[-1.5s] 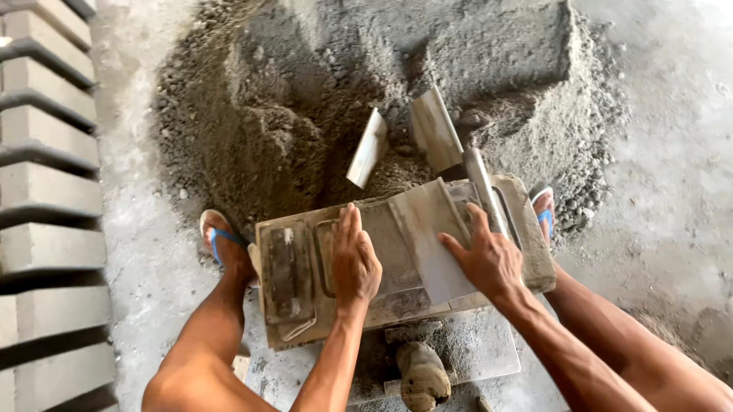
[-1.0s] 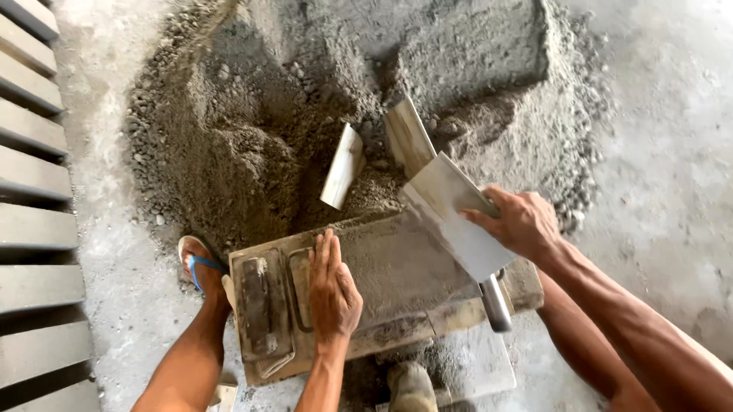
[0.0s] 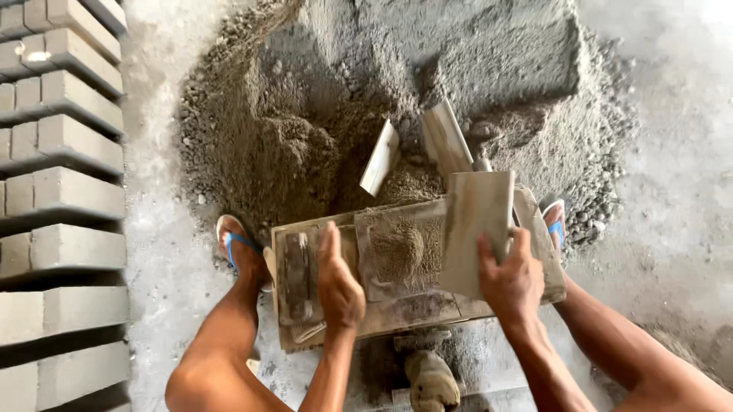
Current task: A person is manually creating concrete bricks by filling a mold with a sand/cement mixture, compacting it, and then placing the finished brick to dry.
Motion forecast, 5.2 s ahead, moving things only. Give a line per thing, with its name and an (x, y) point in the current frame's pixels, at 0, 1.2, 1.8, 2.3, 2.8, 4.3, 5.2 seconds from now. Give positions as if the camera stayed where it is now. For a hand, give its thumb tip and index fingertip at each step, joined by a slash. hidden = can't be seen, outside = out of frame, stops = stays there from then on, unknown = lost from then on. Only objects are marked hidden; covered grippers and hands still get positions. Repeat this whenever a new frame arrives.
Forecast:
flat metal scraper plate: (478, 232) (689, 241) outside outside hidden hidden hidden
steel pipe: (483, 164) (483, 164) (483, 164) (483, 164) (483, 164) (508, 265) (472, 277)
press lid with raised dark block: (300, 275) (300, 275) hidden hidden (298, 268) (435, 245) (420, 252)
left hand: (343, 252)/(341, 221) (575, 239)/(582, 210) outside (675, 302)/(667, 279) (313, 267)/(282, 278) (456, 261)/(427, 235) (424, 288)/(394, 225)
right hand: (456, 242)/(480, 236) (691, 265)/(710, 259) outside (692, 316)/(691, 336) (396, 278)/(392, 265) (519, 298)/(528, 282) (459, 258)/(456, 271)

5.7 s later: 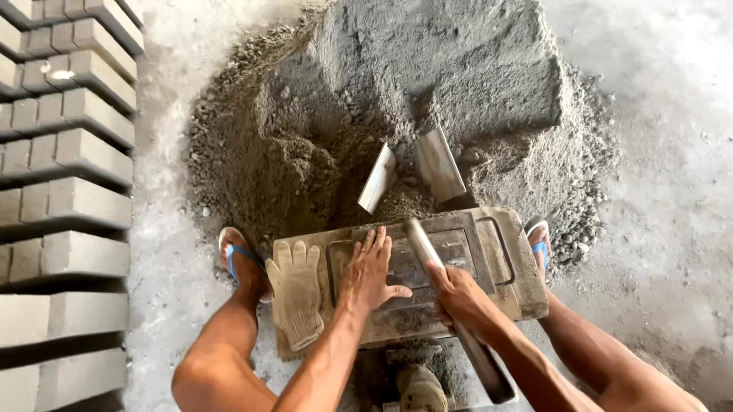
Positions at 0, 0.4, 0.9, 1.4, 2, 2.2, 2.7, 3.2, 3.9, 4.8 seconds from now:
steel pipe: (458, 309) (451, 302) (449, 305) (476, 323) (517, 261) (510, 240) stops
steel brick mold with handles: (418, 261) (418, 261) (418, 261) (418, 261) (420, 281) (418, 272) (412, 270) (429, 378) (419, 389) (416, 367)
press lid with raised dark block: (415, 261) (417, 254) (417, 262) (419, 262) (421, 277) (420, 271) (414, 266) (431, 387) outside outside
left hand: (411, 295)/(389, 237) (413, 296)/(389, 237) (412, 298)/(388, 235) (412, 285)/(380, 227) (341, 245)/(340, 263) (333, 246)/(336, 264) (325, 268)/(326, 282) (350, 303)/(342, 315) (337, 382)/(346, 391) outside/(443, 398)
right hand: (432, 260)/(431, 284) (432, 271)/(437, 299) (438, 278)/(435, 299) (462, 279)/(451, 305) (514, 253)/(523, 248) (489, 225)/(489, 214) (457, 199)/(455, 197) (519, 357)/(493, 373) (518, 387)/(516, 393) outside/(501, 394)

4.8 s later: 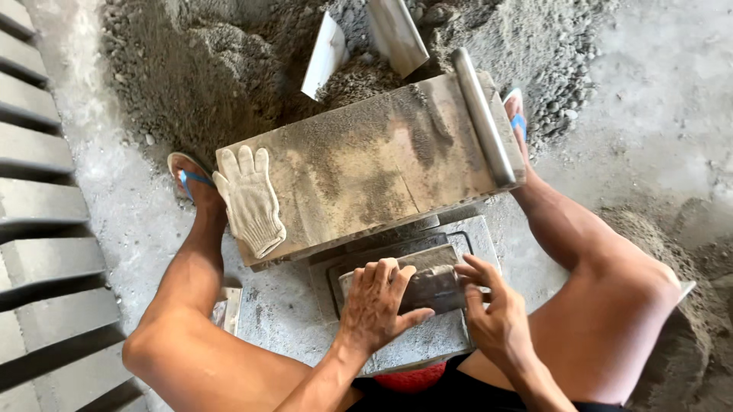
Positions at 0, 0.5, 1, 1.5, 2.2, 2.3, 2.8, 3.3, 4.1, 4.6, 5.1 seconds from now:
press lid with raised dark block: (410, 288) (411, 279) (244, 188) (255, 200) stops
fresh concrete brick: (418, 260) (418, 260) (418, 260) (418, 260) (402, 278) (397, 264) (176, 41) hidden hidden outside outside
left hand: (433, 315)/(406, 270) (430, 306)/(409, 266) (271, 206)/(248, 203) (277, 220)/(283, 216) (313, 263)/(355, 274) (304, 250)/(346, 260) outside/(76, 92) unknown
right hand: (471, 287)/(464, 256) (464, 294)/(468, 251) (257, 187)/(241, 161) (373, 157)/(378, 171) (459, 234)/(434, 256) (455, 219)/(433, 243) outside unknown

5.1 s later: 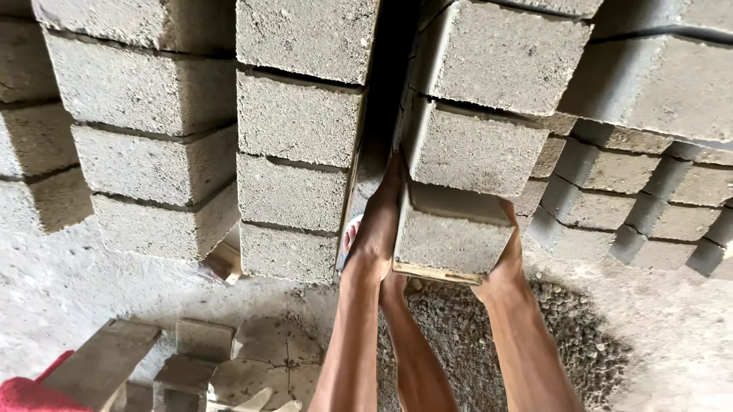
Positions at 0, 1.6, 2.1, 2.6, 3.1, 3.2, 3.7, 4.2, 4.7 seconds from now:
black riveted base plate: (438, 274) outside hidden hidden outside outside outside outside outside
left hand: (388, 167)/(402, 150) outside unknown
right hand: (488, 239)/(468, 208) outside unknown

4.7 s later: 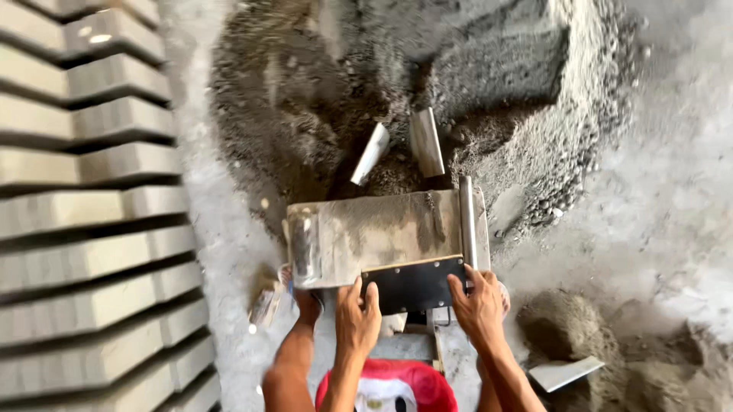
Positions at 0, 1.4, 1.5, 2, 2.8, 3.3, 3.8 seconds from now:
steel brick mold with handles: (412, 320) (412, 320) (412, 320) (412, 320) (403, 318) (396, 260) (402, 237)
black riveted base plate: (413, 285) (396, 240) stops
left hand: (372, 284)/(360, 275) (371, 240)/(356, 229) (366, 240)/(353, 229) (362, 297)/(351, 272) (350, 301)/(348, 307) (316, 246)/(329, 255) (324, 228)/(332, 234)
right hand: (453, 275)/(465, 265) (413, 231)/(429, 224) (418, 232)/(434, 224) (437, 313)/(442, 300) (452, 315)/(452, 319) (466, 246)/(456, 247) (465, 222)/(458, 225)

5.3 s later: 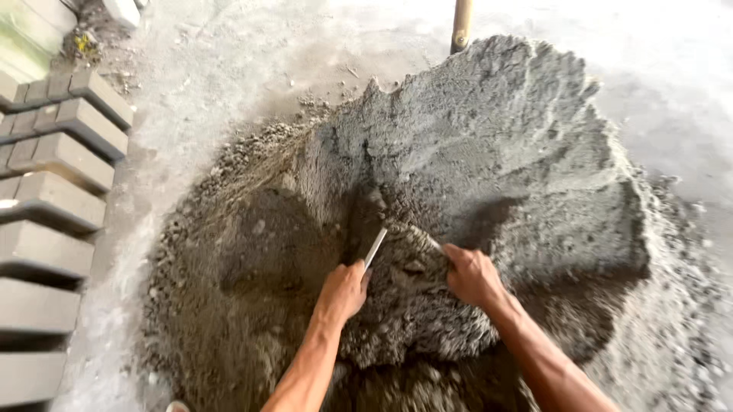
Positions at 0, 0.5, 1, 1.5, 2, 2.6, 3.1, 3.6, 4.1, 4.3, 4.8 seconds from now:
flat metal scraper plate: (374, 250) (332, 365) (339, 368) outside outside outside outside outside outside outside outside
stained metal scraper plate: (433, 243) (459, 315) (472, 324) outside outside outside outside outside outside outside outside
scoop of sand and cement mix: (415, 292) (399, 364) (411, 373) outside outside stops
left hand: (367, 283)/(364, 286) (333, 364)/(334, 367) (344, 372)/(345, 376) outside outside outside outside outside outside outside outside
right hand: (450, 270)/(439, 252) (468, 336)/(470, 345) (475, 350)/(468, 349) outside outside outside outside outside outside outside outside

